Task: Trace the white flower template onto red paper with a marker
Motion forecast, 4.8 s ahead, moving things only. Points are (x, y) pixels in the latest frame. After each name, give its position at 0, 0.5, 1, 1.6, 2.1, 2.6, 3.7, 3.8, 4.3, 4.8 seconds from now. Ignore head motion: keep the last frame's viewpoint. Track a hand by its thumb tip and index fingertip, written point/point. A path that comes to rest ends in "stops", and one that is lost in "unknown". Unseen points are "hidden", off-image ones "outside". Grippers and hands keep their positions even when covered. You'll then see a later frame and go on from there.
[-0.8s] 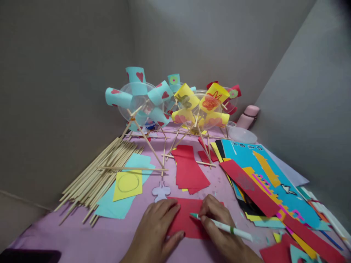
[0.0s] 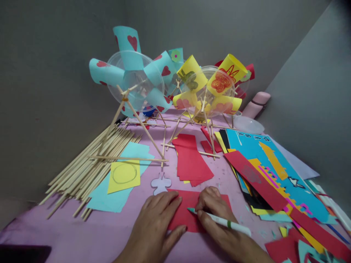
white marker with green tip: (220, 221) (222, 220) (225, 219) (230, 220) (227, 221) (242, 213) (247, 240) (253, 243) (236, 203) (230, 209)
left hand: (184, 225)/(183, 200) (183, 223)/(183, 199) (184, 224)/(183, 199) (184, 224)/(183, 200) (184, 224)/(183, 198) (183, 222)/(183, 198) (181, 225)/(182, 207) (183, 227)/(183, 209) (183, 214)/(185, 196) (183, 213)/(185, 195)
right hand: (202, 209)/(202, 219) (205, 212)/(205, 220) (208, 212)/(208, 218) (210, 210)/(212, 220) (209, 215)/(209, 221) (219, 198)/(220, 209) (234, 221)/(226, 217) (235, 223)/(230, 219) (218, 195)/(217, 200) (213, 201)/(211, 204)

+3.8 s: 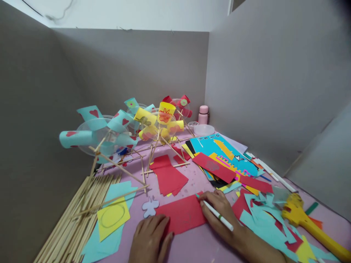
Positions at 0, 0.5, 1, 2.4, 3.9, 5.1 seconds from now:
white marker with green tip: (216, 213) (203, 193) (203, 200) (201, 202) (196, 204) (203, 198)
left hand: (173, 233)/(171, 219) (173, 223)/(171, 208) stops
right hand: (204, 207)/(200, 206) (192, 194)/(191, 198) (192, 201)/(191, 204) (190, 203)/(189, 206) (184, 202)/(185, 207) (192, 198)/(191, 201)

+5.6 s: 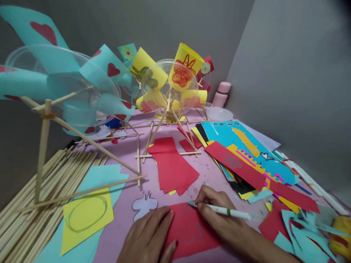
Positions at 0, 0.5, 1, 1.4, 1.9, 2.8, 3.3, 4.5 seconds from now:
white marker with green tip: (220, 210) (229, 200) (231, 198) (238, 221) (267, 233) (251, 223) (225, 241) (230, 241)
white flower template: (145, 206) (145, 206) (145, 206) (145, 206) (145, 206) (145, 206) hidden (138, 218)
red paper with faint outline: (188, 229) (188, 229) (188, 229) (193, 228) (197, 229) (189, 223) (183, 226) (189, 233)
left hand: (174, 241)/(173, 216) (177, 244)/(172, 214) (174, 247)/(170, 211) (176, 249)/(170, 208) (161, 239)/(152, 214) (152, 229)/(146, 196) unknown
right hand: (203, 207)/(201, 211) (209, 199)/(210, 203) (211, 186)/(210, 188) (221, 215)/(217, 205) (247, 218)/(239, 207) (234, 207)/(229, 199) (211, 230)/(203, 231) (215, 234)/(208, 231)

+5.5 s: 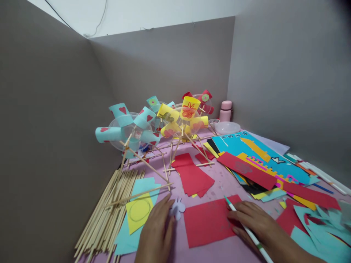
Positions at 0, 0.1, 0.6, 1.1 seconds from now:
left hand: (172, 217)/(174, 205) (176, 219)/(180, 205) (176, 223)/(177, 209) (212, 249)/(211, 229)

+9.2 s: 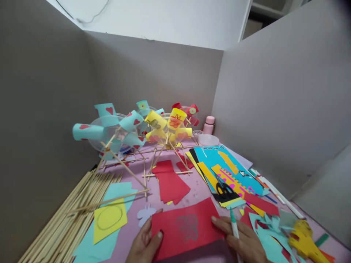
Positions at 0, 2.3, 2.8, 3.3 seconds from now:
white marker with green tip: (236, 234) hidden hidden (243, 212)
red paper with shaded butterfly drawing: (187, 228) (174, 222) stops
left hand: (160, 226)/(160, 209) (151, 224)/(147, 205) (150, 223)/(148, 205) (148, 223)/(144, 203)

